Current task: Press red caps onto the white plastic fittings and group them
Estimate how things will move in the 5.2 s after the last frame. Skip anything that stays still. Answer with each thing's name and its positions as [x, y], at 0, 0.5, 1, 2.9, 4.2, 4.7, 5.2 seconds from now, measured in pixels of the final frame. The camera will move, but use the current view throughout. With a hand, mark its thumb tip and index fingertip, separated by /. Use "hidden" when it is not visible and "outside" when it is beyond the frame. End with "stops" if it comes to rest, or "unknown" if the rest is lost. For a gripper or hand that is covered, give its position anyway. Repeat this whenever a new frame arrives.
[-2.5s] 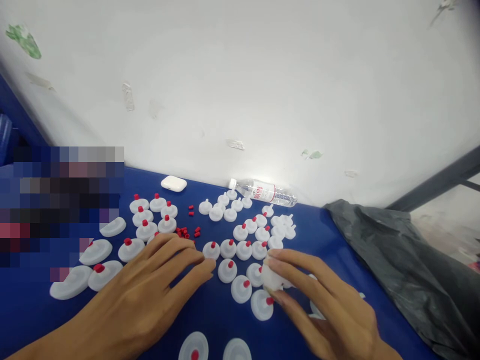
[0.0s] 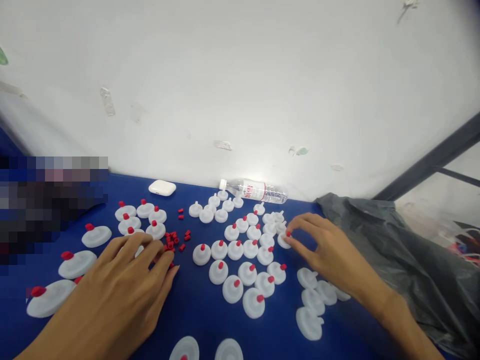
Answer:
white plastic fitting: [307, 278] [307, 278] [297, 266] hidden [287, 264] stops
white plastic fitting: [309, 323] [309, 323] [309, 323] [309, 323] [309, 323] [298, 302] [255, 309]
left hand: [169, 266]/[169, 266] [157, 272]/[173, 274] [172, 278]/[197, 264] unknown
right hand: [286, 235]/[289, 236] [307, 264]/[301, 256] [297, 269]/[289, 261] unknown

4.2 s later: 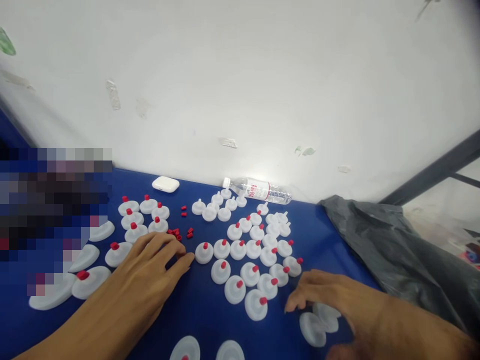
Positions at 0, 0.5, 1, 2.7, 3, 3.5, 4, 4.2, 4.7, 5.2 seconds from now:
white plastic fitting: [313, 329] [304, 306] [260, 312] [243, 324] [325, 227] [296, 244] stops
white plastic fitting: [284, 229] [284, 229] [284, 229] [284, 229] [284, 229] [284, 229] [284, 229] [287, 228] [285, 233] [289, 245]
left hand: [169, 263]/[195, 266] [163, 262]/[196, 272] [184, 297]/[209, 290] unknown

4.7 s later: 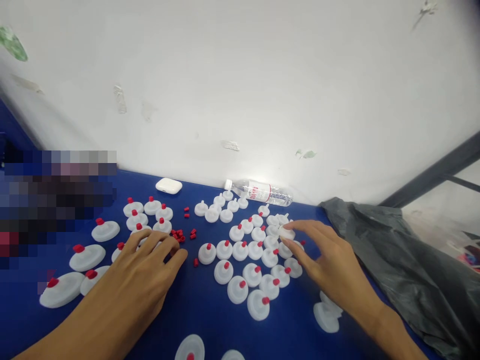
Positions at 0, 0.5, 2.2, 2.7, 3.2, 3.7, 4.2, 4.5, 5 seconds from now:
white plastic fitting: [287, 234] [290, 246] hidden [294, 237] stops
white plastic fitting: [282, 219] [282, 219] [282, 219] [282, 219] [282, 219] [282, 220] [274, 264] [247, 301] [243, 318]
small red cap: hidden hidden hidden [290, 223] [293, 225] [295, 227] stops
left hand: [155, 264]/[182, 264] [169, 263]/[201, 255] unknown
right hand: [287, 240]/[285, 231] [288, 255]/[281, 240] unknown

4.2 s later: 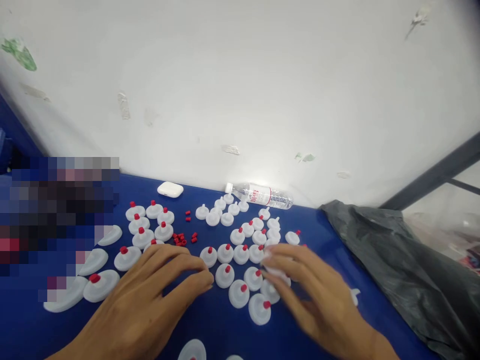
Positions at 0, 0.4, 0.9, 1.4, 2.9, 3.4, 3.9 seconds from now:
white plastic fitting: [275, 268] [249, 304] [246, 322] [261, 293] [291, 227] stops
white plastic fitting: [328, 321] [328, 321] [328, 321] hidden [327, 312] [309, 288] [317, 282]
small red cap: hidden hidden [224, 320] [240, 294] [297, 222] stops
left hand: [194, 280]/[213, 284] [208, 325]/[227, 322] [215, 333]/[226, 329] [205, 297]/[222, 277] [156, 273]/[195, 257] [159, 276]/[209, 249] [171, 280]/[213, 262]
right hand: [276, 273]/[268, 265] [253, 318]/[250, 316] [241, 349]/[232, 335] [269, 320]/[245, 290] [331, 313]/[312, 310] [314, 291]/[307, 282] [317, 289]/[315, 274]

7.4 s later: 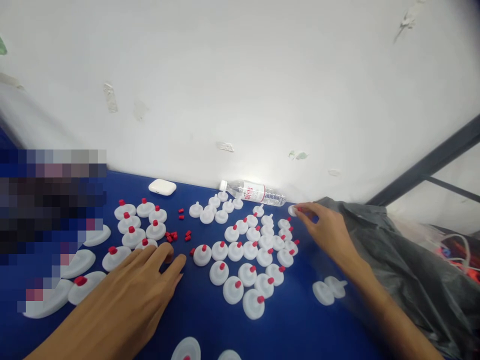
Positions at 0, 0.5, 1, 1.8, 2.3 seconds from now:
white plastic fitting: [293, 210] [281, 214] stops
white plastic fitting: [323, 293] [323, 293] [323, 293] [303, 235] [253, 284]
small red cap: [296, 210] [285, 209] stops
right hand: [297, 210]/[293, 211] [304, 213]/[303, 217] [329, 295]/[308, 273] [298, 245]/[293, 231] [261, 298]/[254, 282]

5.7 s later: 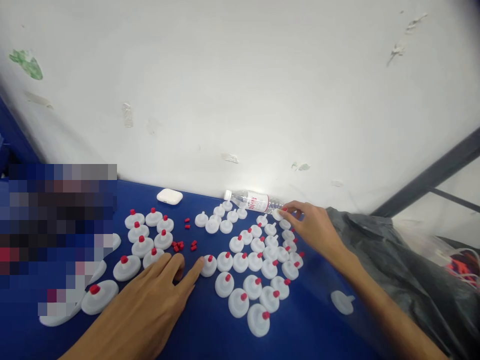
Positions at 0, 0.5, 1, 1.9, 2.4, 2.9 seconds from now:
white plastic fitting: [277, 214] [272, 223] stops
white plastic fitting: [270, 229] [270, 229] [274, 221] [236, 328] [236, 334] [228, 301]
right hand: [279, 211]/[282, 212] [275, 220]/[274, 221] [281, 221]/[281, 223] [229, 333]/[237, 336] [232, 347]/[221, 331] [236, 321]/[225, 297]

